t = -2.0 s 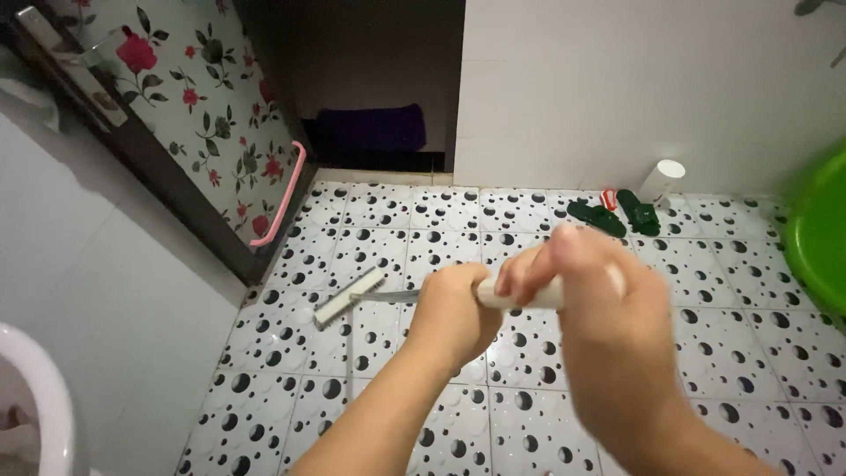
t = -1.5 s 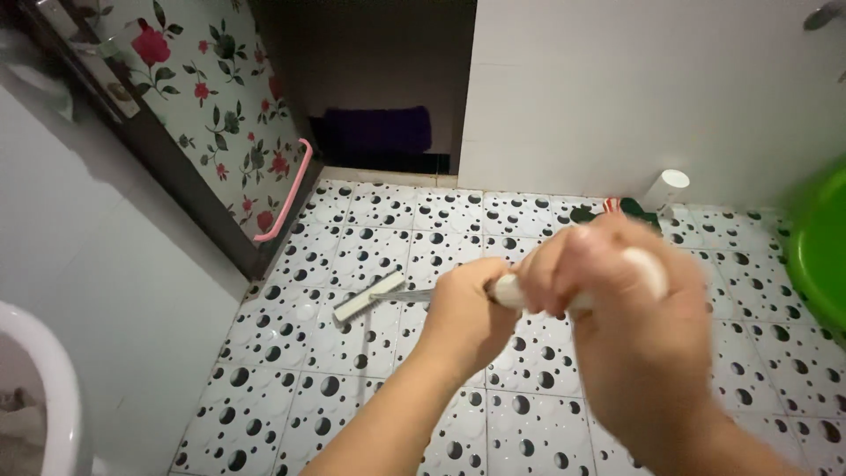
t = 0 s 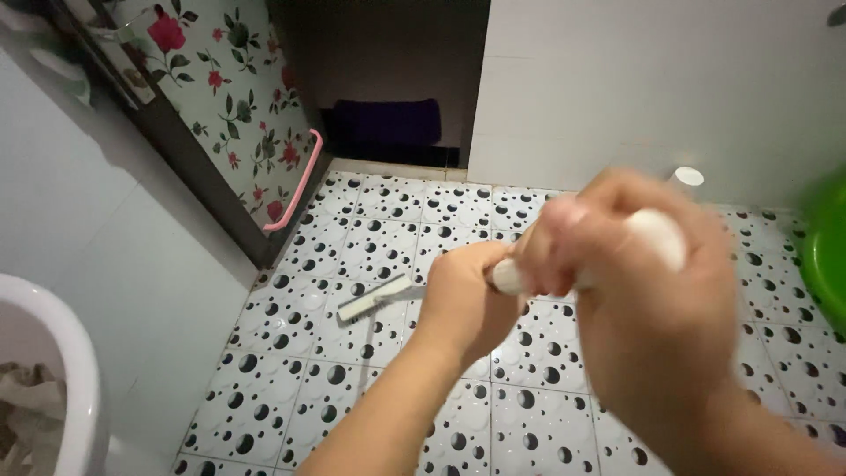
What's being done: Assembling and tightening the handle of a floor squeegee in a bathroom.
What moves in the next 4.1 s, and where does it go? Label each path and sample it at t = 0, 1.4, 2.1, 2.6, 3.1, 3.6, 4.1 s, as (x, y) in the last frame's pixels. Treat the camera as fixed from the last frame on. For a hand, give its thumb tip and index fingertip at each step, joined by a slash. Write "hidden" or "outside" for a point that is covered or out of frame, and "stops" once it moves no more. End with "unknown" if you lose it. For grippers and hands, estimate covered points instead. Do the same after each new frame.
floor squeegee with metal pole and white grip: (418, 292) (445, 297) (412, 300) (408, 274) (333, 257) (235, 250) (245, 251)
left hand: (527, 275)/(522, 289) (512, 295)/(502, 305) (489, 281)/(481, 290) (502, 258)/(496, 261) (409, 281)/(410, 278) (383, 272)/(379, 261) (343, 294)/(348, 294)
right hand: (571, 221)/(576, 268) (620, 265)/(612, 290) (580, 233)/(565, 258) (566, 151)/(576, 160) (403, 267)/(408, 295) (290, 200)/(290, 248) (273, 276)/(277, 296)

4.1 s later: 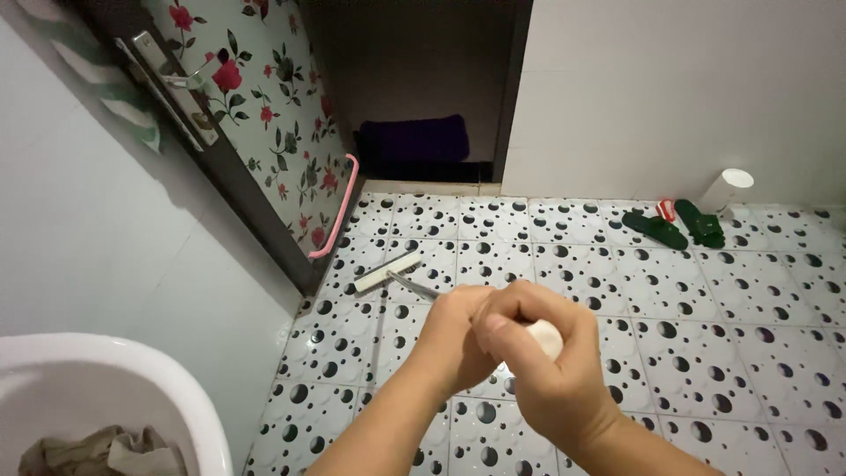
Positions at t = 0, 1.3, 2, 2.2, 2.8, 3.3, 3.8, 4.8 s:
floor squeegee with metal pole and white grip: (428, 292) (433, 294) (432, 291) (427, 285) (432, 292) (428, 282) (440, 279) (450, 270)
left hand: (517, 331)/(519, 330) (601, 267)/(587, 271) (612, 268)/(590, 275) (576, 276)/(563, 267) (610, 248)/(590, 240) (529, 312)/(527, 306) (561, 272)/(563, 273) (559, 264)/(553, 270)
right hand: (498, 326)/(498, 345) (632, 187)/(595, 213) (611, 175)/(605, 195) (566, 196)/(546, 259) (602, 139)/(581, 218) (503, 307)/(506, 336) (513, 266)/(532, 303) (548, 242)/(546, 266)

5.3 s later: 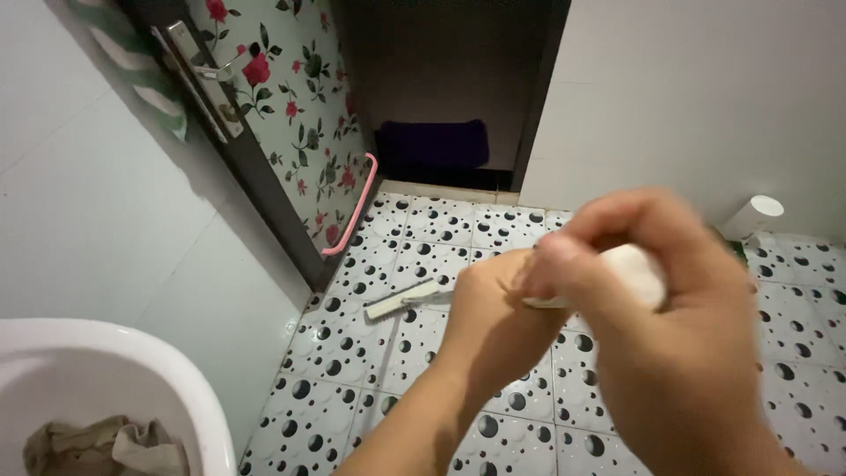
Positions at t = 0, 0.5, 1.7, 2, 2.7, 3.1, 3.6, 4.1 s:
floor squeegee with metal pole and white grip: (442, 297) (423, 287) (449, 296) (449, 281) (443, 286) (441, 284) (434, 281) (433, 294)
left hand: (577, 273)/(571, 297) (522, 299)/(533, 302) (561, 265)/(561, 307) (537, 279)/(547, 292) (564, 274)/(569, 285) (550, 305)/(545, 309) (547, 286)/(554, 287) (561, 253)/(573, 271)
right hand: (541, 257)/(545, 263) (477, 303)/(482, 295) (528, 236)/(530, 226) (498, 283)/(499, 271) (501, 258)/(508, 250) (482, 311)/(485, 300) (490, 278)/(490, 266) (517, 235)/(513, 216)

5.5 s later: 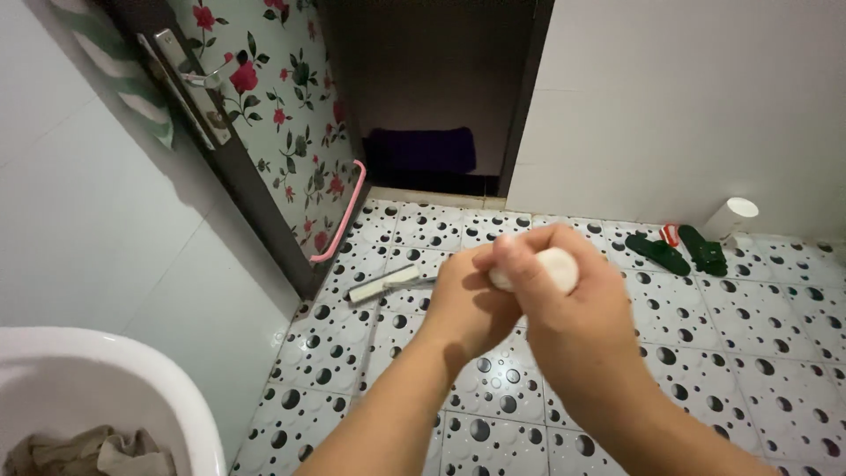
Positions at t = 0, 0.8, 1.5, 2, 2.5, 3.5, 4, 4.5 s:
floor squeegee with metal pole and white grip: (426, 280) (421, 298) (413, 296) (405, 289) (483, 271) (539, 263) (425, 343) (327, 433)
left hand: (545, 275)/(542, 272) (535, 299)/(538, 304) (523, 308)/(528, 305) (512, 285)/(520, 285) (524, 270)/(504, 290) (571, 265)/(543, 293) (471, 318)/(447, 335) (366, 382)/(352, 394)
right hand: (510, 247)/(497, 265) (511, 291)/(510, 317) (494, 293)/(496, 315) (478, 270)/(486, 290) (546, 171)/(528, 164) (699, 94)/(636, 109) (511, 249)/(475, 238) (369, 329)/(349, 332)

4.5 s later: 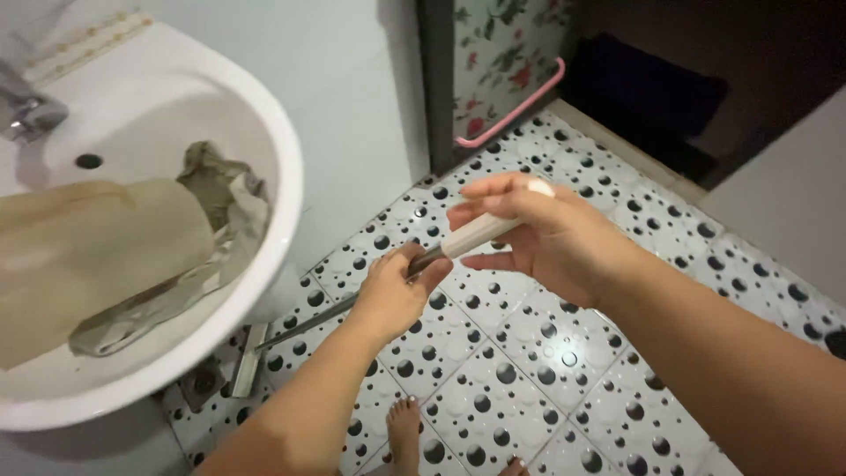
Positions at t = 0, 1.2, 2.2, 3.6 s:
floor squeegee with metal pole and white grip: (397, 276) (424, 333) (409, 359) (288, 391)
left hand: (446, 263)/(427, 267) (473, 315)/(450, 314) (466, 341)/(445, 330) (351, 373)/(337, 374)
right hand: (489, 205)/(467, 199) (549, 261)/(531, 249) (559, 313)/(548, 314) (390, 351)/(376, 340)

